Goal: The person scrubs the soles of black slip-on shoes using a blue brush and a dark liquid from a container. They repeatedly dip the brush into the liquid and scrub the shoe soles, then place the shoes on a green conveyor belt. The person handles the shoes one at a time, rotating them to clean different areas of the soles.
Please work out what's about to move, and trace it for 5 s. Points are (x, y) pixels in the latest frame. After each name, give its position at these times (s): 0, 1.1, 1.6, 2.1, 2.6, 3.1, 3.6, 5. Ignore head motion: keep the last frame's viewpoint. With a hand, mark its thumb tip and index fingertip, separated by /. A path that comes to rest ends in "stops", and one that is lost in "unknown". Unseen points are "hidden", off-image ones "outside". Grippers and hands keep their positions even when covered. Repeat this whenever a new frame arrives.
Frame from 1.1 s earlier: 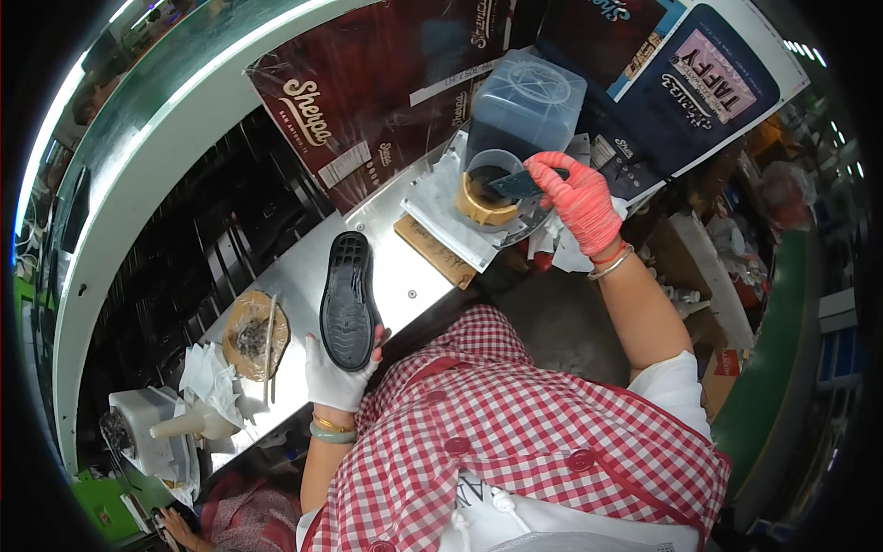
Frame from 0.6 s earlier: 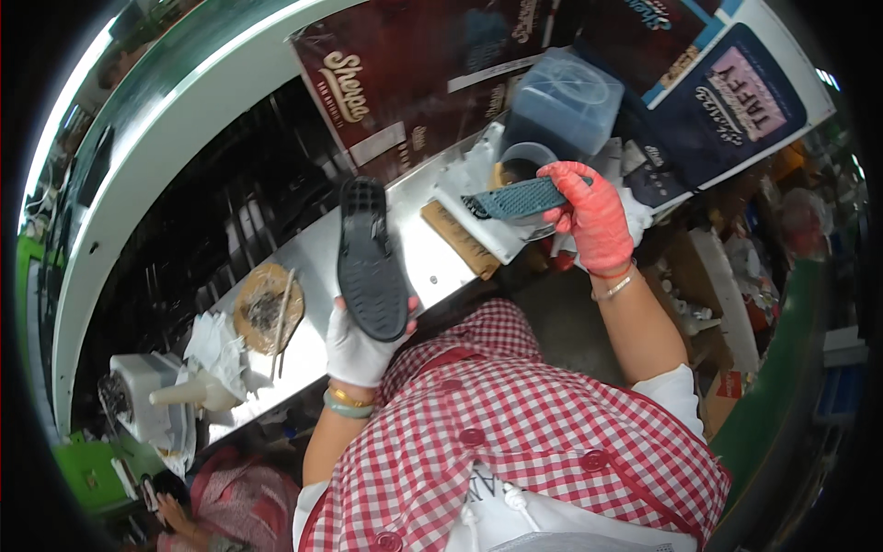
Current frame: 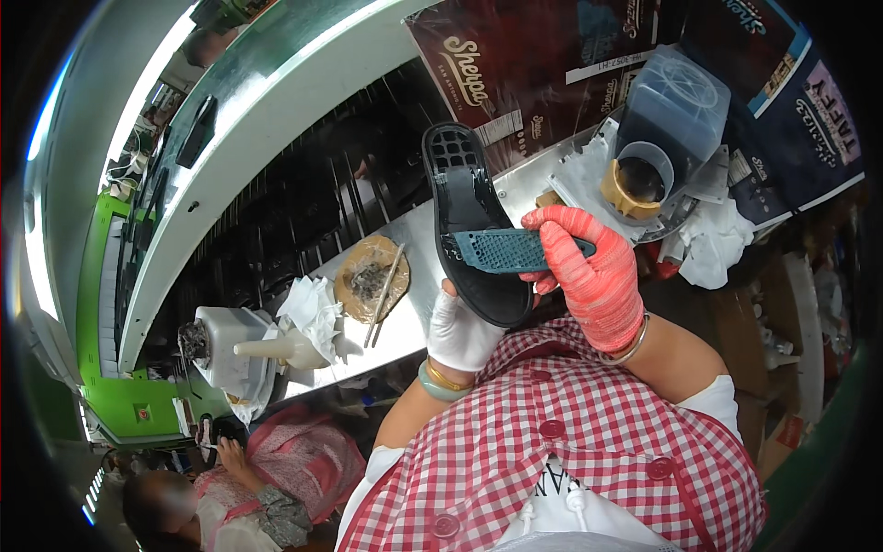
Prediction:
blue scrub brush: (517, 250) (527, 241) (509, 270) (495, 302) (456, 302) (450, 297) (474, 288) (625, 183)
black shoe sole: (473, 225) (484, 233) (478, 230) (492, 245) (490, 289) (471, 297) (487, 294) (502, 254)
left hand: (444, 280)/(492, 240) (454, 289)/(502, 250) (431, 276)/(487, 244) (423, 270)/(479, 250) (432, 270)/(477, 276) (434, 305)/(454, 280) (444, 317)/(447, 272) (433, 285)/(501, 234)
right hand: (546, 230)/(527, 224) (554, 218)/(536, 215) (530, 250)/(517, 248) (508, 286)/(498, 283) (456, 280)/(457, 284) (449, 278)/(449, 279) (475, 267)/(473, 269) (677, 237)/(663, 197)

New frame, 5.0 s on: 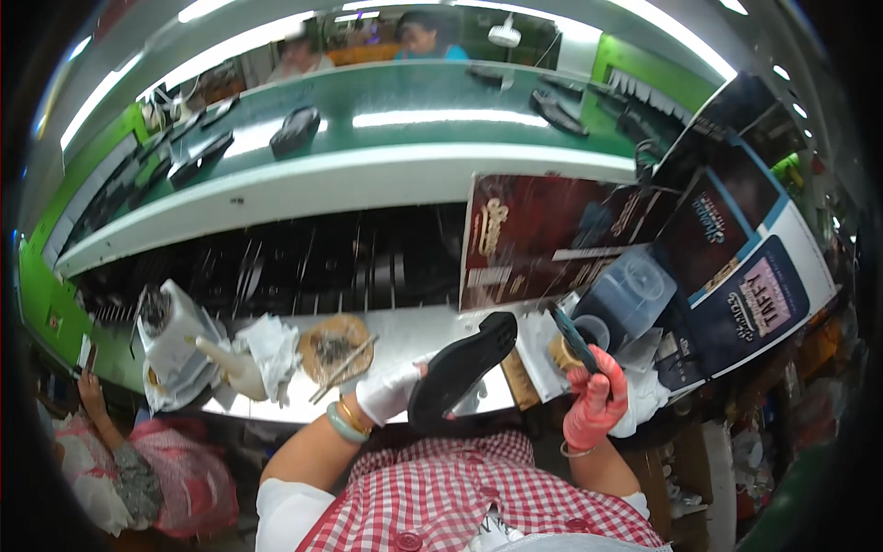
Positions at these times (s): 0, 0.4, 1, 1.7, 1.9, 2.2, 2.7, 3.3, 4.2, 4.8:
blue scrub brush: (575, 341) (612, 354) (594, 353) (603, 349) (602, 348) (592, 360) (498, 363) (475, 389) (454, 401) (467, 404)
black shoe sole: (461, 370) (487, 102) (466, 112) (466, 112) (466, 112) hidden hidden hidden hidden hidden
black shoe sole: (295, 130) (295, 130) (301, 116) (451, 340) (461, 357) (464, 363) (461, 360) (455, 347) (457, 414) (458, 419)
left hand: (430, 365)/(476, 352) (462, 125)/(463, 114) (294, 122)/(284, 116) (438, 387)/(445, 352) (436, 373)/(458, 367) (428, 364)/(461, 370) (404, 358)/(459, 363) (403, 350)/(454, 343) (439, 354)/(486, 392) (436, 354)/(478, 411)
right hand: (601, 381)/(598, 355) (618, 383)/(629, 363) (619, 363)/(618, 352) (618, 338)/(614, 336) (620, 338)/(614, 337) (625, 350)/(613, 352) (521, 349)/(512, 348) (493, 379)/(487, 375) (456, 385)/(452, 389) (471, 394)/(468, 394)

